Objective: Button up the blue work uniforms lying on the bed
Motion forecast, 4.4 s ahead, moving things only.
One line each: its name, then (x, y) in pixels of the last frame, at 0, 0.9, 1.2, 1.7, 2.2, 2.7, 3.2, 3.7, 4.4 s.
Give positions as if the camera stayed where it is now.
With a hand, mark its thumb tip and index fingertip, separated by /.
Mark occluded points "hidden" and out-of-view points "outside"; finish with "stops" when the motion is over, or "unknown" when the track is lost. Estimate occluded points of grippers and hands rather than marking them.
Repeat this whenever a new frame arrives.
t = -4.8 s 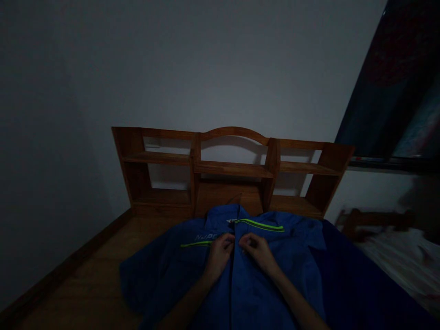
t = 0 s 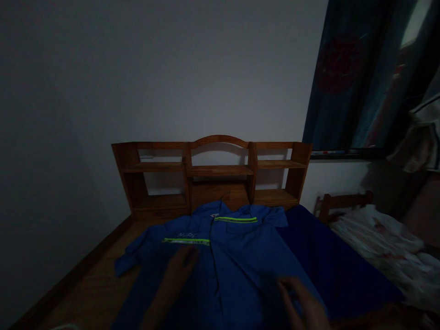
left hand: (194, 252)/(195, 247) (210, 266)/(210, 268) (212, 270)/(217, 270) (213, 269)/(217, 271) (214, 270)/(211, 268) (214, 269)/(211, 270) (219, 270)/(213, 267) (217, 271)/(215, 271) unknown

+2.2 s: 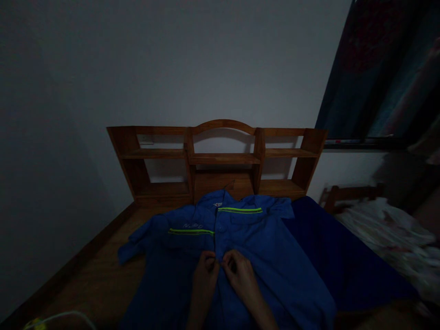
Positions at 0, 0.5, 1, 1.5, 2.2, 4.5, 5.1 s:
blue work shirt with neon stripes: (220, 260) (220, 260) (223, 261) (223, 261) (221, 259) (222, 260) (218, 251)
right hand: (226, 262)/(224, 262) (227, 258)/(226, 260) (226, 254)/(227, 258) (227, 253)/(226, 258) (296, 247)/(296, 248) unknown

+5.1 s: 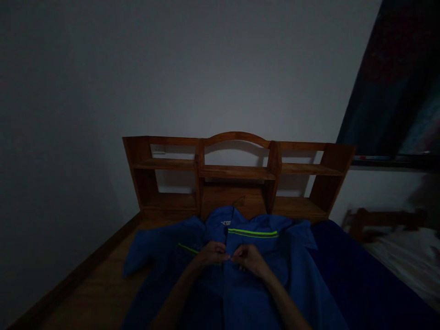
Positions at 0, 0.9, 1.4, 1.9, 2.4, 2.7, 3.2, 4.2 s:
blue work shirt with neon stripes: (227, 287) (228, 297) stops

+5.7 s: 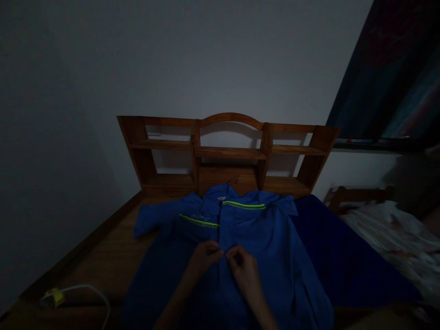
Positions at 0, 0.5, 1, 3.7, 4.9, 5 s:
blue work shirt with neon stripes: (223, 255) (225, 262) (227, 263) (227, 261) (227, 243) (226, 244)
left hand: (224, 252)/(218, 253) (225, 260)/(218, 259) (226, 266)/(220, 262) (220, 294)/(222, 290) (213, 204)/(216, 198) (214, 204)/(217, 201)
right hand: (230, 254)/(228, 258) (230, 261)/(228, 261) (237, 256)/(232, 258) (344, 304)/(339, 297) (231, 216)/(225, 215) (230, 215)/(225, 215)

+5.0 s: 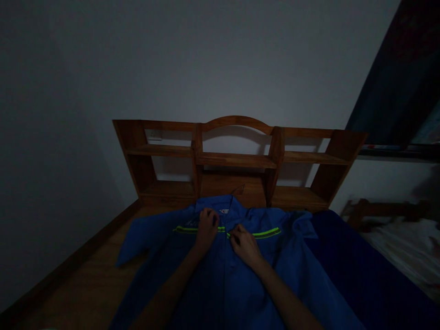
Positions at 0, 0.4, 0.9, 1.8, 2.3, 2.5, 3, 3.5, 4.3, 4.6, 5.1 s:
blue work shirt with neon stripes: (229, 272) (226, 268) (225, 264) (225, 269) (225, 271) (226, 271) (227, 272) (227, 272) (226, 282) (228, 295) (229, 298)
left hand: (216, 220)/(219, 217) (220, 227)/(224, 228) (222, 225)/(225, 225) (226, 225)/(226, 227) (225, 226)/(226, 228) (225, 227)/(225, 227) (231, 230)/(227, 226) (228, 232)/(226, 229) (227, 232)/(226, 231) (230, 249)/(231, 256) (219, 278)/(226, 268)
right hand: (234, 236)/(228, 234) (232, 225)/(228, 223) (231, 225)/(227, 225) (230, 229)/(230, 227) (230, 228)/(230, 225) (230, 228)/(230, 226) (232, 225)/(231, 227) (231, 227)/(231, 229) (233, 273)/(225, 272) (237, 279)/(229, 276) (242, 269)/(234, 263)

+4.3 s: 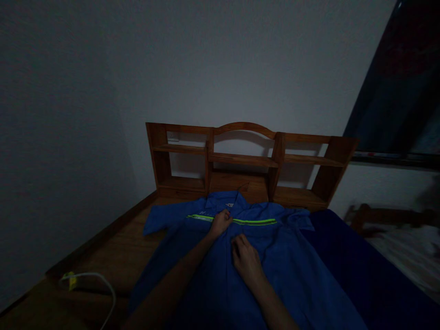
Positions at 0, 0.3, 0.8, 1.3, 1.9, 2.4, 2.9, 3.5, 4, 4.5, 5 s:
blue work shirt with neon stripes: (231, 257) (233, 266) (234, 270) (234, 269) (233, 271) (233, 273) (233, 272) (232, 274) (234, 275) (233, 275) (231, 270)
left hand: (232, 218)/(232, 217) (235, 229)/(235, 235) (226, 251)/(232, 244) (230, 242)/(232, 242) (231, 245)/(232, 244) (231, 245)/(228, 244) (231, 244)/(228, 243) (232, 246)/(228, 242) (236, 250)/(231, 245) (226, 244)/(226, 243) (175, 242)/(165, 247)
right hand: (238, 244)/(231, 243) (241, 250)/(234, 248) (245, 242)/(239, 239) (241, 244)/(237, 242) (237, 246)/(236, 244) (235, 250)/(236, 246) (239, 244)/(236, 244) (237, 246)/(235, 245) (238, 242)/(238, 245) (251, 233)/(247, 228) (302, 246)/(307, 246)

